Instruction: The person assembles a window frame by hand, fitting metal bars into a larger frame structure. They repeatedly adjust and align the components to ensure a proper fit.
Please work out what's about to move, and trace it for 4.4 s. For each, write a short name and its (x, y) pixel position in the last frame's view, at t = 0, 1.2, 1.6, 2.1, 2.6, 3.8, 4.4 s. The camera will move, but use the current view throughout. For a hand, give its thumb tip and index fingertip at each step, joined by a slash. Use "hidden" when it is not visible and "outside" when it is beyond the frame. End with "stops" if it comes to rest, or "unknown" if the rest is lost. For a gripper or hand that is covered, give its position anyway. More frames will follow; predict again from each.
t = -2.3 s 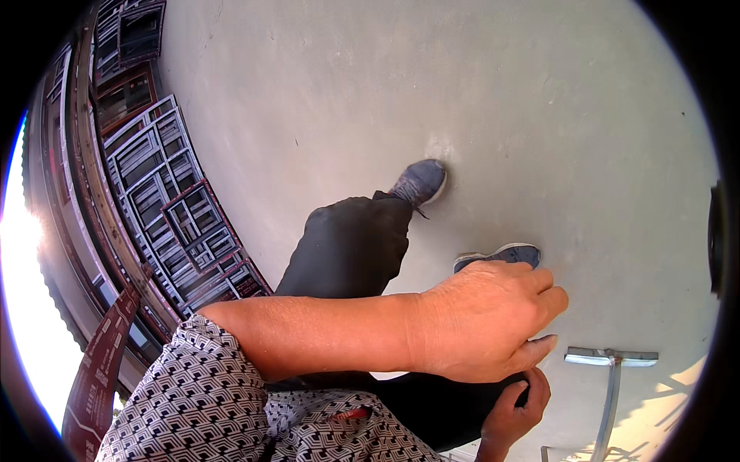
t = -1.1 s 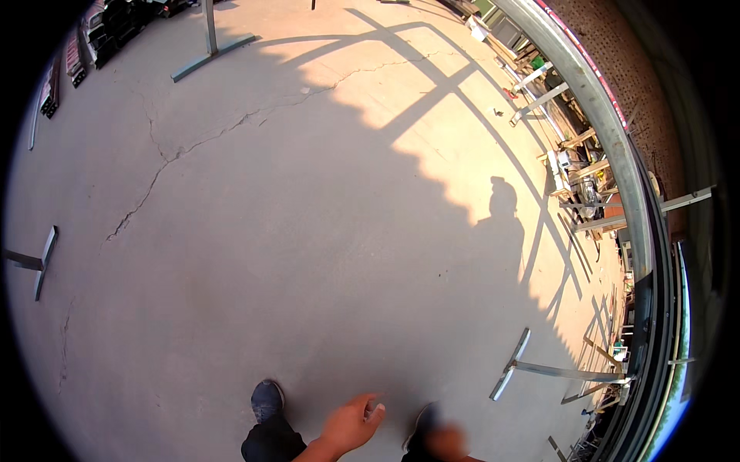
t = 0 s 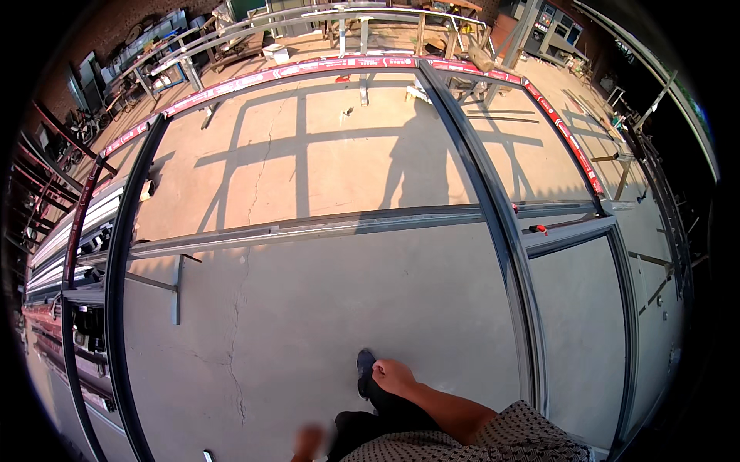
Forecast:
left hand: (322, 430)/(319, 423) (288, 330)/(293, 325) (346, 375)/(350, 369) (389, 373)/(396, 372) (395, 360)/(402, 357) (393, 368)/(400, 365) (394, 375)/(397, 375)
right hand: (375, 372)/(375, 371) outside outside outside outside outside outside

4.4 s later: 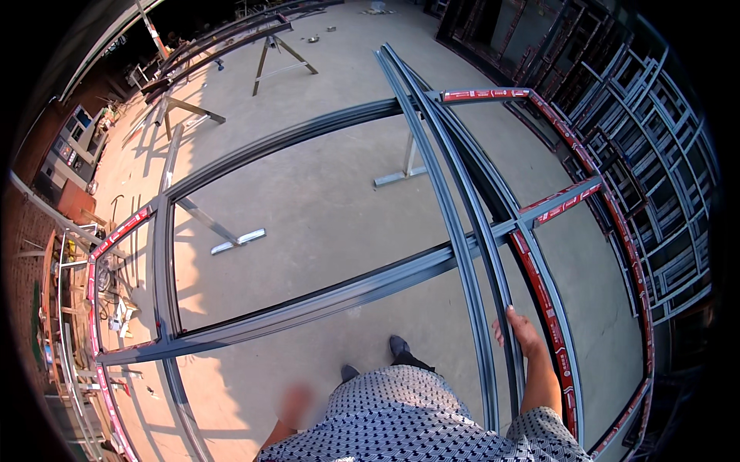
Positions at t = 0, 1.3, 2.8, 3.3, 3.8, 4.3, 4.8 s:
long grey metal bar with red tape: (483, 231) (471, 267) (280, 316) (232, 331) (247, 336) (201, 234) (297, 244)
long grey metal bar: (464, 256) (464, 256) (451, 341) (503, 351) (571, 421) (572, 454) outside
left hand: (310, 393)/(311, 390) (342, 325)/(343, 320) (193, 211)/(197, 219) (112, 228)/(116, 242) (134, 207)/(139, 207) (219, 243)/(217, 234) (299, 320)/(296, 318)
right hand: (511, 303)/(495, 327) (476, 310)/(480, 324) (440, 337)/(441, 343) (494, 349)/(486, 363) (561, 423)/(545, 438) outside outside

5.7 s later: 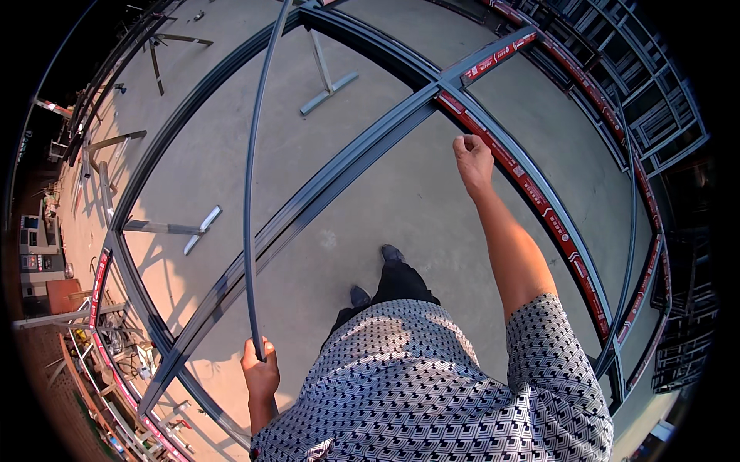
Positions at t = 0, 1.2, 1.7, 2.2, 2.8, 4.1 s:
long grey metal bar with red tape: (249, 231) (301, 215) (328, 239) (286, 345) (205, 339) (177, 377)
left hand: (268, 341)/(266, 343) (312, 326)/(308, 327) (309, 360)/(300, 348) (273, 382)/(263, 368) (208, 356)/(202, 353) (190, 371)/(173, 362)
right hand: (458, 136)/(461, 140) (441, 147)/(446, 165) (379, 86)/(368, 99) (394, 81)/(383, 92) (386, 136)/(397, 119) (310, 212)/(325, 201)

